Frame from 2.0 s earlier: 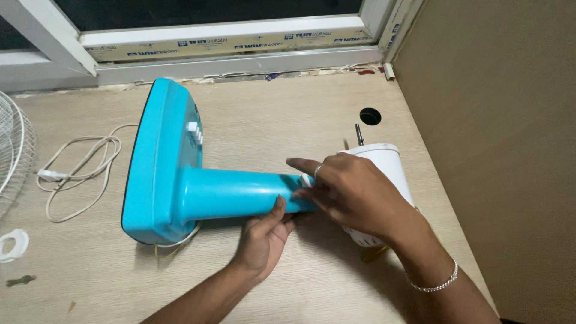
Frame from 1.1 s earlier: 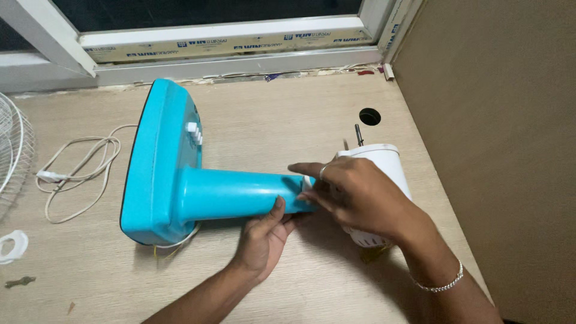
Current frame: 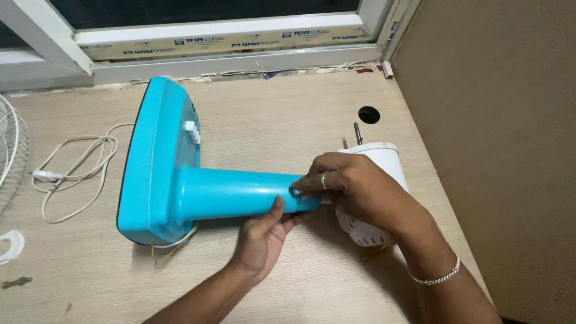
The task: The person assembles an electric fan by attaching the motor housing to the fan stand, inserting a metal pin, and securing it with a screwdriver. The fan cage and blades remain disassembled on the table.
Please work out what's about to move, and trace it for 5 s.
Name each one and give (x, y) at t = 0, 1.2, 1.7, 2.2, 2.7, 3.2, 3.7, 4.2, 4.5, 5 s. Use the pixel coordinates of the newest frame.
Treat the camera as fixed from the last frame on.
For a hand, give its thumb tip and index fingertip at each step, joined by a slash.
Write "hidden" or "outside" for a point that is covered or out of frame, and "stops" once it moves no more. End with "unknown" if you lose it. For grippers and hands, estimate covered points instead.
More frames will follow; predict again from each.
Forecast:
left hand: (277, 196)/(295, 190) (278, 197)/(293, 191) (276, 197)/(292, 190) (276, 197)/(294, 192) (278, 199)/(294, 193) (278, 203)/(286, 188) (275, 203)/(281, 189) (275, 200)/(288, 192) (276, 198)/(290, 190) (276, 196)/(290, 188)
right hand: (320, 196)/(295, 186) (316, 197)/(290, 184) (323, 188)/(290, 175) (308, 201)/(295, 173) (319, 207)/(291, 184) (320, 199)/(293, 183) (313, 195)/(297, 178) (302, 200)/(289, 174) (309, 179)/(297, 161) (312, 187)/(301, 154)

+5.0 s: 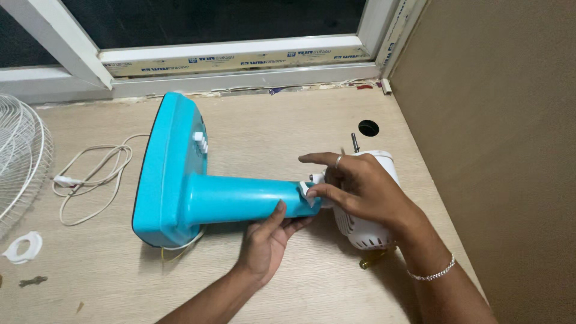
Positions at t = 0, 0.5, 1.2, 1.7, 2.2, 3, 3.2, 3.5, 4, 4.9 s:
right hand: (314, 193)/(303, 162) (316, 178)/(306, 161) (317, 173)/(311, 177) (319, 178)/(309, 173) (317, 169)/(309, 171) (308, 204)/(290, 192) (308, 206)/(288, 191) (310, 205)/(289, 188) (313, 193)/(311, 186) (301, 197)/(298, 186)

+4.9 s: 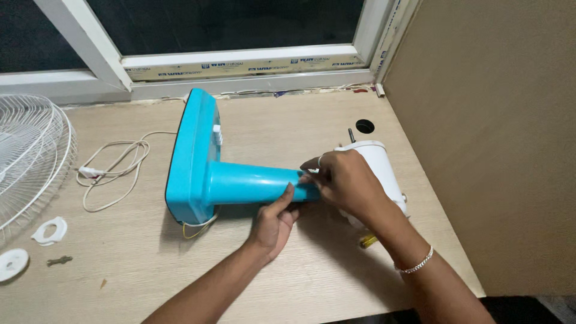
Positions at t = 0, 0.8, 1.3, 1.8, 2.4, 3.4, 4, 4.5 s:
small metal bolt: (59, 261) (59, 261) (59, 261) (59, 261) (59, 261) hidden (295, 256) (296, 258)
left hand: (288, 185)/(302, 180) (287, 187)/(302, 181) (288, 187)/(306, 182) (271, 246)/(272, 237) (77, 292)/(65, 286) (137, 277)/(139, 265) (289, 269)/(283, 262) (287, 263)/(287, 257)
right hand: (309, 179)/(307, 170) (307, 174)/(311, 172) (303, 182)/(314, 181) (287, 212)/(276, 212) (86, 307)/(83, 295) outside/(165, 310) (298, 271)/(294, 261) (302, 263)/(297, 260)

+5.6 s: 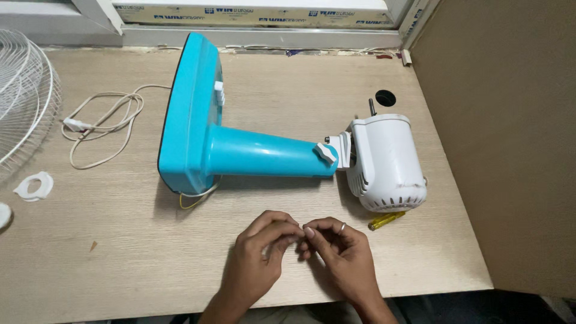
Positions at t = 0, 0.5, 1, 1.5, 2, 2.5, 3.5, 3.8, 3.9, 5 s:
left hand: (295, 237)/(298, 229) (295, 236)/(293, 225) (296, 239)/(289, 220) (289, 231)/(288, 232) (286, 229)/(291, 232) (285, 228)/(291, 232) (279, 232)/(292, 235) (281, 231)/(295, 231) (283, 231)/(295, 231) (341, 177)/(340, 170)

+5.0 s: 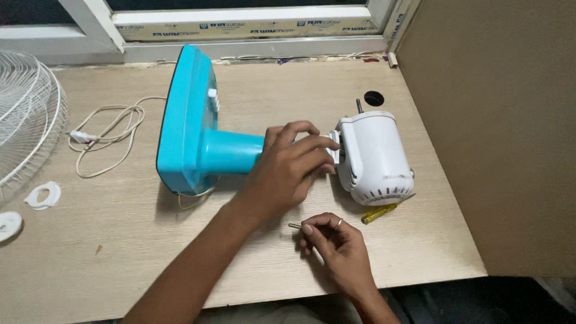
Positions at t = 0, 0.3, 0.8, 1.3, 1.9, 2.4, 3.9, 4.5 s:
small metal bolt: (296, 226) (304, 213) (312, 185) (311, 180) (311, 180) hidden hidden hidden
left hand: (327, 173)/(326, 167) (333, 154)/(340, 144) (317, 148)/(329, 145) (309, 149)/(324, 146) (318, 148)/(324, 149) (326, 150)/(319, 149) (324, 155)/(315, 152) (317, 169)/(321, 147)
right hand: (306, 230)/(302, 228) (310, 221)/(304, 215) (316, 193)/(308, 190) (316, 189)/(308, 188) (315, 184)/(310, 184) (312, 178)/(306, 179) (303, 172)/(296, 170) (319, 171)/(313, 161)

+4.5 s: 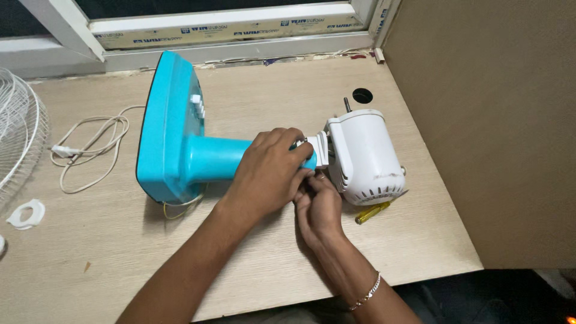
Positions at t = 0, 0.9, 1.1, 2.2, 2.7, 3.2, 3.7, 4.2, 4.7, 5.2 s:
left hand: (305, 174)/(308, 152) (304, 176)/(304, 158) (302, 176)/(303, 158) (306, 170)/(309, 152) (298, 164)/(307, 148) (295, 184)/(308, 152) (298, 182)/(306, 158) (301, 185)/(308, 157) stops
right hand: (309, 175)/(303, 165) (313, 175)/(302, 166) (311, 176)/(303, 166) (316, 177)/(307, 166) (318, 174)/(304, 164) (312, 174)/(301, 168) (301, 177)/(294, 173) (299, 178)/(295, 170) (298, 179)/(302, 164) (298, 186)/(295, 171)

